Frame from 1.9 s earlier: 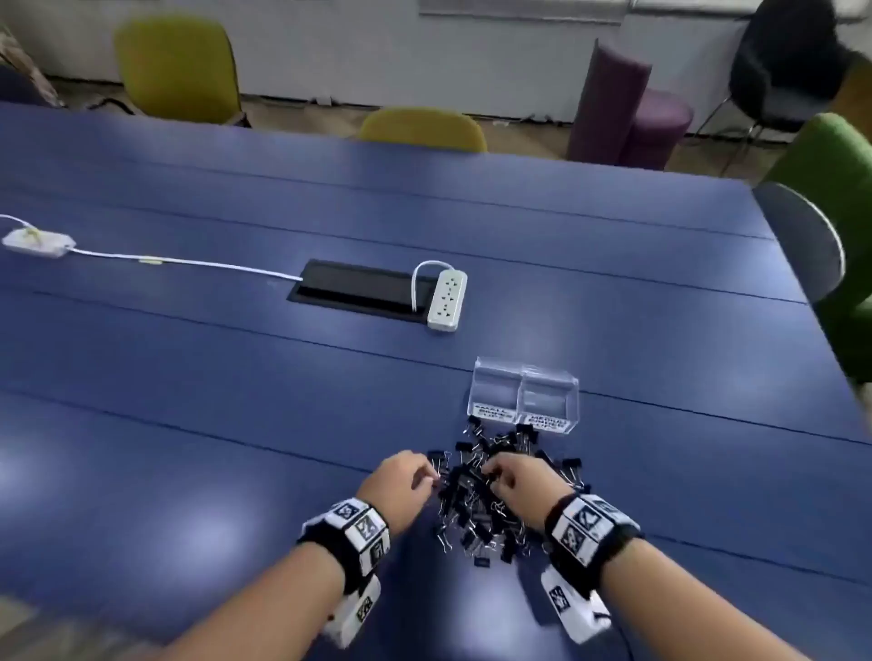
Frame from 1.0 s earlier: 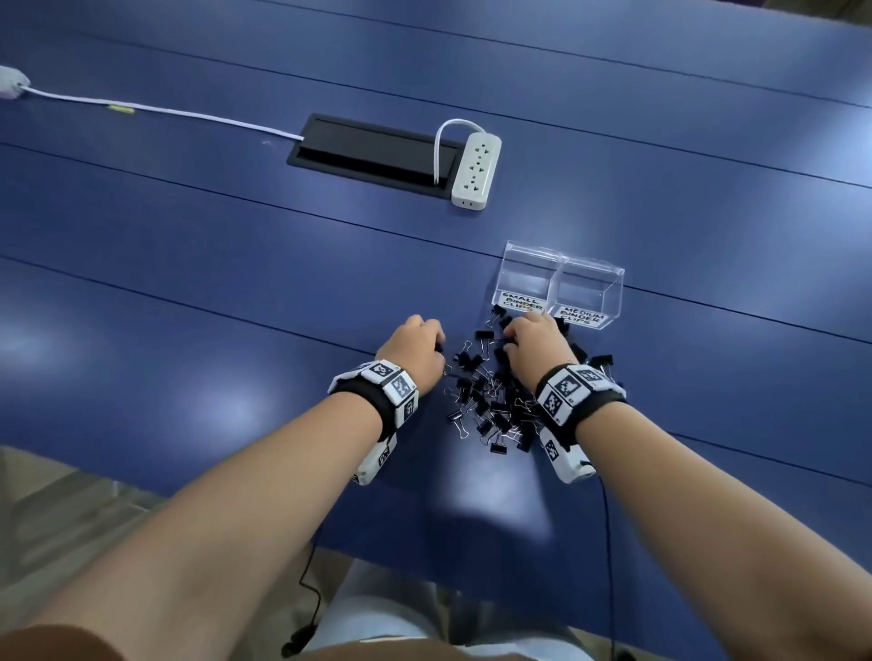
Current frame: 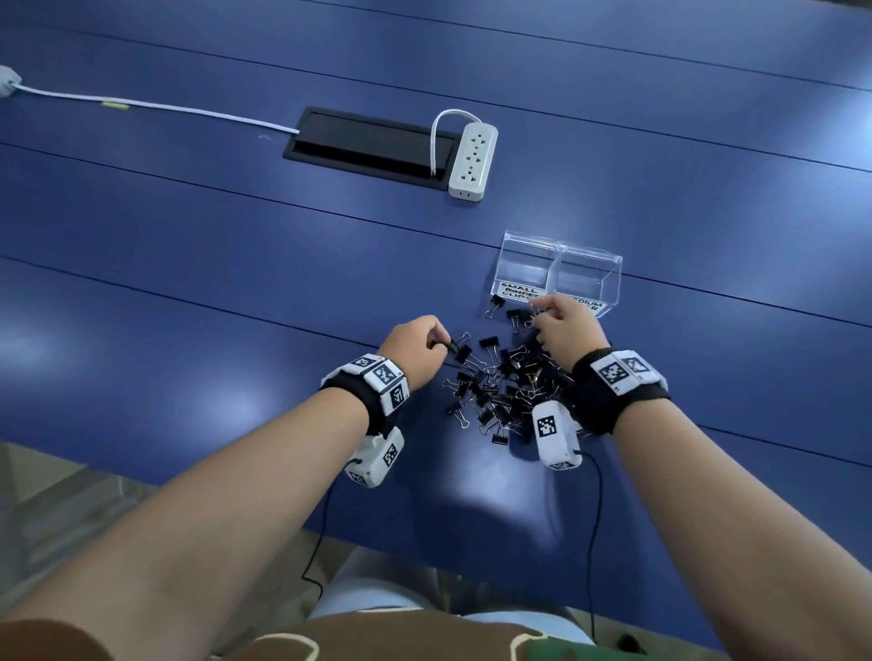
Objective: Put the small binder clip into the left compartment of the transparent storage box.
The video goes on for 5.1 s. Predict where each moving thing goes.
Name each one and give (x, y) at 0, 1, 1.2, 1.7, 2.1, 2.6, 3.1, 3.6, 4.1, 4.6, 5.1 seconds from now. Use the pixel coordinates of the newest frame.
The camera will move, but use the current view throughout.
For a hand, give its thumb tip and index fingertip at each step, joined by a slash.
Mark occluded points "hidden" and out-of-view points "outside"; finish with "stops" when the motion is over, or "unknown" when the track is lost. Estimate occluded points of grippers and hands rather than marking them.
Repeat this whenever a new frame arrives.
small black binder clip: (533, 312) (531, 280) (527, 261) (543, 275) (543, 275) (543, 275) (543, 275) (543, 275) (543, 275) hidden hidden
small black binder clip: (451, 346) (465, 333) (475, 323) (501, 297) (523, 275) (523, 275) (523, 275) (523, 275) hidden hidden hidden
small black binder clip: hidden hidden hidden hidden hidden hidden hidden (507, 323) (533, 256) hidden hidden
small black binder clip: hidden hidden hidden hidden hidden hidden hidden hidden (542, 332) (543, 275) hidden
left hand: (438, 344)/(446, 343) (458, 324)/(460, 328) (478, 288)/(484, 286) (519, 277)/(532, 275) (473, 329)/(493, 313) (469, 328)/(477, 309) (505, 336)/(515, 321) (500, 329)/(508, 322) (530, 261)/(535, 252) (504, 351)/(515, 331) (493, 344)/(494, 339)
right hand: (540, 316)/(527, 311) (531, 279)/(533, 283) (539, 259)/(533, 257) (536, 328)/(527, 320) (531, 329)/(518, 306) (529, 318)/(529, 309) (566, 318)/(549, 317) (539, 335)/(541, 331) (552, 331)/(540, 324) (544, 269)/(554, 273) (542, 292)/(536, 289)

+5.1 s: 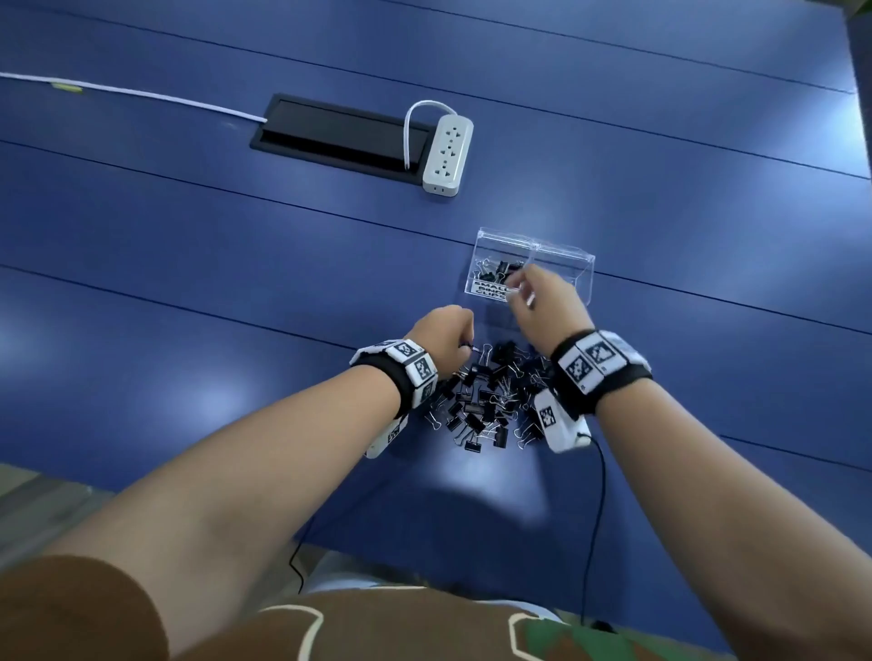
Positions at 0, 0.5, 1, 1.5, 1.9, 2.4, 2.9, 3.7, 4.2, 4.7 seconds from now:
small black binder clip: hidden hidden hidden hidden (510, 335) (515, 280) hidden hidden hidden hidden
small black binder clip: hidden hidden hidden hidden (455, 375) (472, 301) hidden hidden hidden hidden
small black binder clip: hidden hidden hidden hidden hidden hidden hidden hidden (450, 392) (519, 282)
left hand: (466, 344)/(467, 339) (420, 323)/(438, 331) (428, 360)/(433, 348) (459, 379)/(453, 362) (457, 379)/(451, 367) (469, 303)/(469, 297) (496, 272)/(501, 257) (429, 393)/(433, 379) (417, 378)/(431, 361) (418, 377)/(424, 369)
right hand: (514, 292)/(509, 289) (478, 355)/(475, 347) (475, 354)/(469, 349) (473, 381)/(479, 371) (510, 344)/(512, 333) (530, 284)/(516, 281) (473, 397)/(459, 388) (472, 377)/(456, 376) (453, 398)/(450, 387) (515, 286)/(508, 284)

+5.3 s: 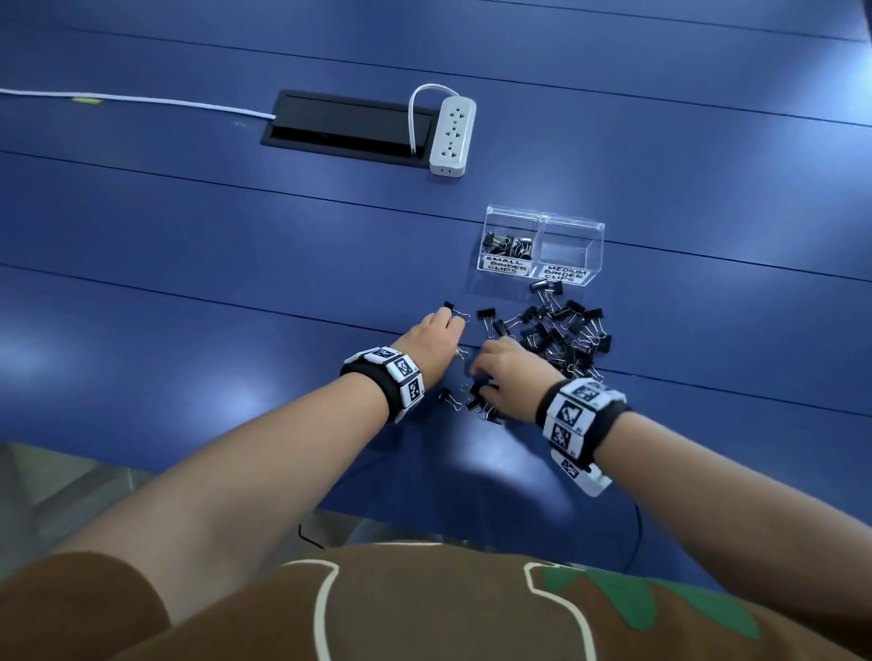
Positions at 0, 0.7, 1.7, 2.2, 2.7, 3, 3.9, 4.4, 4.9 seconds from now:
small black binder clip: (461, 353) (512, 229) hidden hidden hidden hidden hidden hidden hidden
left hand: (453, 347)/(453, 334) (513, 228)/(513, 222) (442, 405)/(443, 392) (438, 372)/(444, 361) (469, 389)/(454, 381) (463, 391)/(462, 385) (520, 239)/(527, 227) (540, 375)/(542, 355) (495, 347)/(491, 353)
right hand: (486, 381)/(472, 373) (482, 356)/(482, 351) (493, 384)/(479, 383) (496, 413)/(488, 399) (571, 367)/(550, 364) (562, 368)/(559, 366) (555, 368)/(565, 369) (590, 361)/(594, 364) (585, 369)/(589, 368)

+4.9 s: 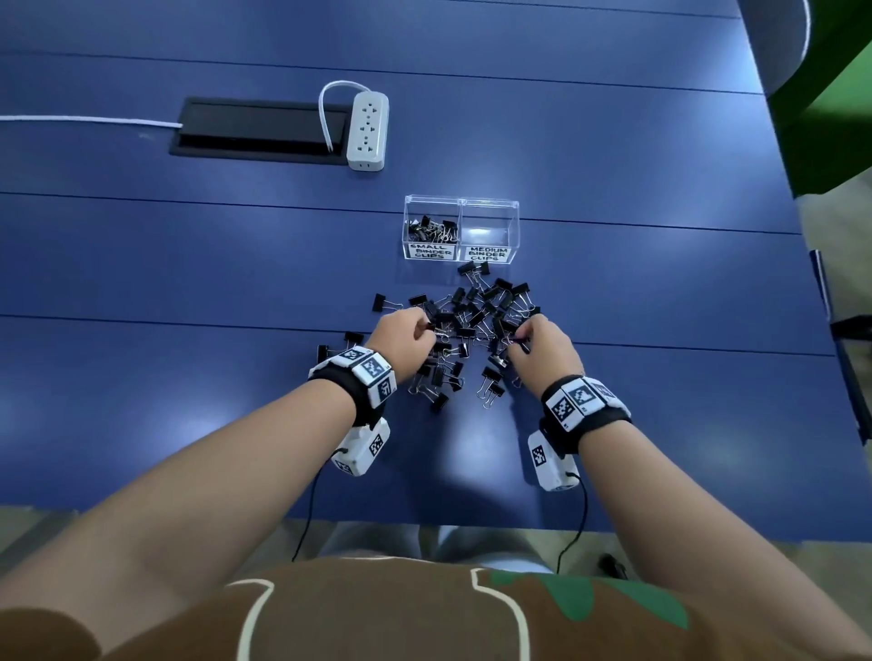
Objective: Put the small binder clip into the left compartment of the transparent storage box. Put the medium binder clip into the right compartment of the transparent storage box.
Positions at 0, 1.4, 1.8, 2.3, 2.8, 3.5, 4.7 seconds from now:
small black binder clip: hidden hidden (431, 296) (436, 217) hidden hidden hidden
left hand: (427, 331)/(423, 338) (463, 349)/(455, 343) (434, 296)/(427, 300) (433, 216)/(427, 212) (498, 330)/(501, 312) (520, 368)/(517, 352) (437, 305)/(457, 315)
right hand: (516, 343)/(519, 341) (495, 254)/(479, 260) (449, 216)/(430, 212) (534, 321)/(519, 322) (539, 354)/(537, 346) (528, 339)/(540, 332) (533, 322)/(527, 328)

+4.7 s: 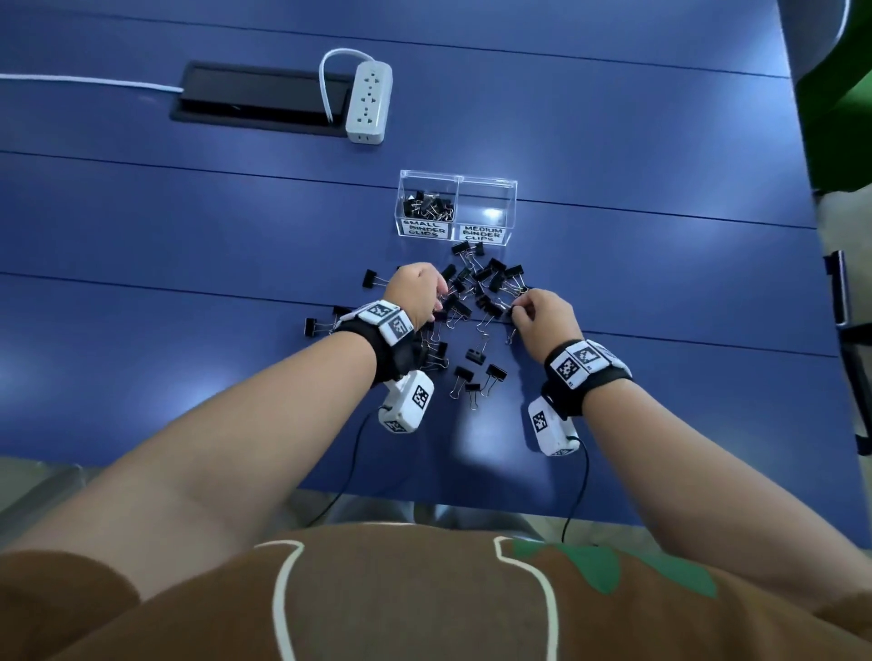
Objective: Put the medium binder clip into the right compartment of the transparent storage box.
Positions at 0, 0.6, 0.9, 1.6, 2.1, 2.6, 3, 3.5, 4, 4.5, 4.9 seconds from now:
small black binder clip: hidden (533, 318) (505, 323) (509, 246) hidden hidden hidden hidden hidden hidden hidden
small black binder clip: hidden hidden hidden hidden hidden hidden hidden (502, 281) (475, 280) (468, 216) hidden
left hand: (426, 282)/(444, 293) (472, 389)/(483, 376) (463, 383)/(465, 372) (426, 201)/(432, 202) (416, 260)/(424, 254) (438, 314)/(449, 294) (465, 293)/(455, 282) (455, 286)/(461, 276) (419, 272)/(418, 278) (445, 292)/(427, 300) (430, 284)/(421, 293)
right hand: (523, 305)/(517, 311) (549, 323)/(526, 314) (496, 326)/(510, 321) (496, 251)/(490, 248) (447, 187)/(428, 180) (485, 293)/(475, 280) (487, 305)/(487, 301) (507, 269)/(497, 254) (468, 285)/(474, 274) (475, 210)/(463, 218) (441, 185)/(421, 185)

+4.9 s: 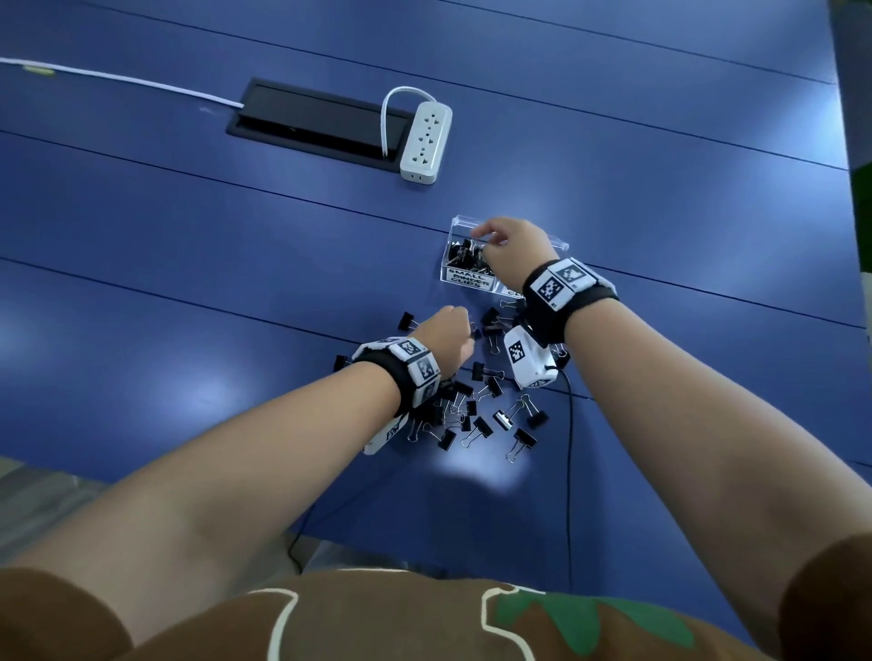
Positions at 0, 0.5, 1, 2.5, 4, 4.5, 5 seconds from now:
left hand: (468, 337)/(459, 347) (470, 237)/(477, 238) (499, 311)/(508, 312) (453, 358)/(445, 341) (442, 377)/(438, 363) (429, 387)/(422, 378) (440, 409)/(436, 392)
right hand: (496, 243)/(474, 239) (568, 348)/(551, 323) (567, 348)/(547, 329) (511, 340)/(497, 333) (495, 376)/(483, 366) (500, 361)/(495, 358) (468, 394)/(460, 382)

